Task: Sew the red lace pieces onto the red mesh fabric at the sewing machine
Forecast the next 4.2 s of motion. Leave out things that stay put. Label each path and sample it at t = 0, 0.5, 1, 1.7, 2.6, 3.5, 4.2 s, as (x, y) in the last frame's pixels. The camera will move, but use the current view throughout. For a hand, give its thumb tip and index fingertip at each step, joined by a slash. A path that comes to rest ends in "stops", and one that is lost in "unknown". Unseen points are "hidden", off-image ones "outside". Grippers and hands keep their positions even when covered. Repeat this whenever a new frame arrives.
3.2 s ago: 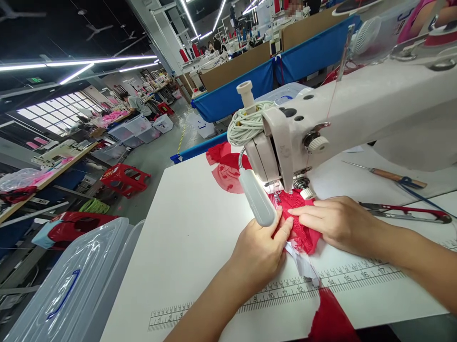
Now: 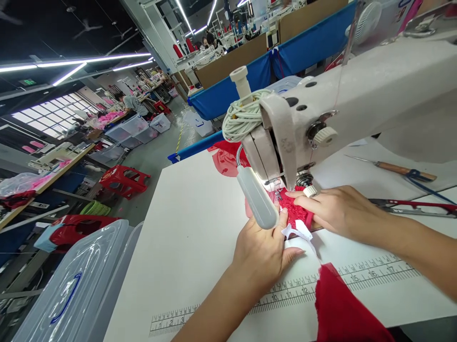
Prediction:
red lace piece with white lining: (295, 210) (293, 207) (293, 208) (287, 198) (289, 200) (291, 196) (291, 203)
left hand: (308, 253)/(286, 211) (309, 254)/(286, 209) (307, 252)/(286, 209) (286, 231)/(285, 223) (276, 207)/(287, 209) (284, 219)/(284, 227) (316, 252)/(291, 222)
right hand: (301, 212)/(300, 212) (309, 207)/(305, 212) (303, 209)/(300, 207) (308, 211)/(285, 207) (311, 212)/(308, 216) (311, 211)/(302, 217) (314, 211)/(315, 224)

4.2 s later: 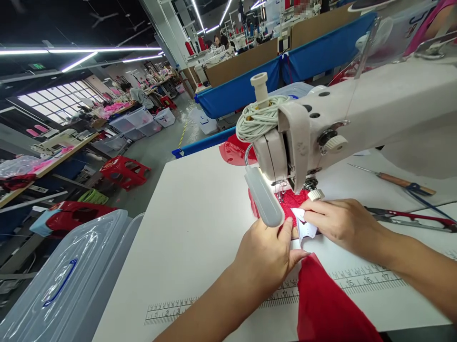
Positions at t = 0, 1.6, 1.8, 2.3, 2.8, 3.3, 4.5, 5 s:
red lace piece with white lining: (292, 206) (291, 204) (291, 203) (289, 201) (287, 201) (285, 198) (233, 222) hidden
left hand: (314, 254)/(291, 224) (320, 259)/(288, 212) (317, 255)/(288, 211) (320, 256)/(287, 215) (325, 261)/(288, 211) (314, 249)/(287, 217) outside (180, 326)/(139, 336)

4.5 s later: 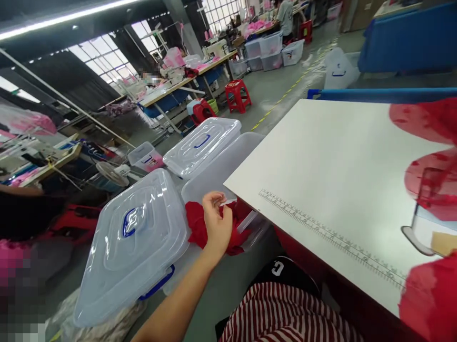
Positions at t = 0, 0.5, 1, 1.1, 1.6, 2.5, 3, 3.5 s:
small black drawer: hidden (244, 204) (235, 223) (234, 226) (230, 232) (231, 230) (228, 235) (227, 236)
left hand: (235, 206)/(228, 198) (261, 210)/(239, 193) (240, 243)/(216, 220) (238, 249)/(213, 225) (237, 256)/(212, 231) stops

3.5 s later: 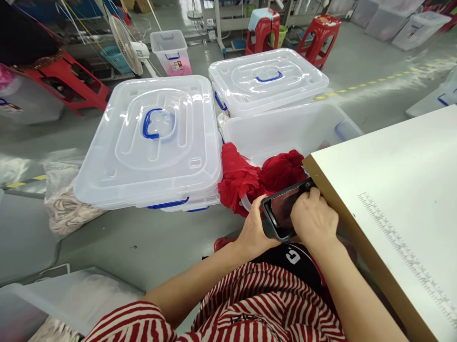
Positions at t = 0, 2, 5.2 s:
small black drawer: (286, 211) (264, 225) hidden
left hand: (289, 238)/(266, 195) (266, 254)/(245, 211) unknown
right hand: (302, 202)/(303, 201) (324, 269)/(324, 260) outside/(452, 247)

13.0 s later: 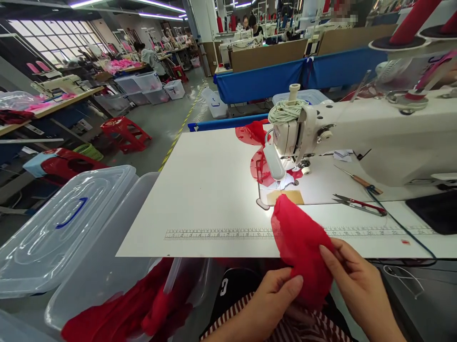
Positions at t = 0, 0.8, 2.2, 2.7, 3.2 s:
red mesh fabric panel: (303, 247) (308, 239) (332, 221) (308, 235) (283, 233)
left hand: (304, 275)/(314, 293) (281, 238)/(291, 230) (308, 233)/(322, 233) (287, 237)/(295, 232) (257, 229)/(257, 215)
right hand: (319, 245)/(314, 242) (324, 236)/(317, 230) unknown

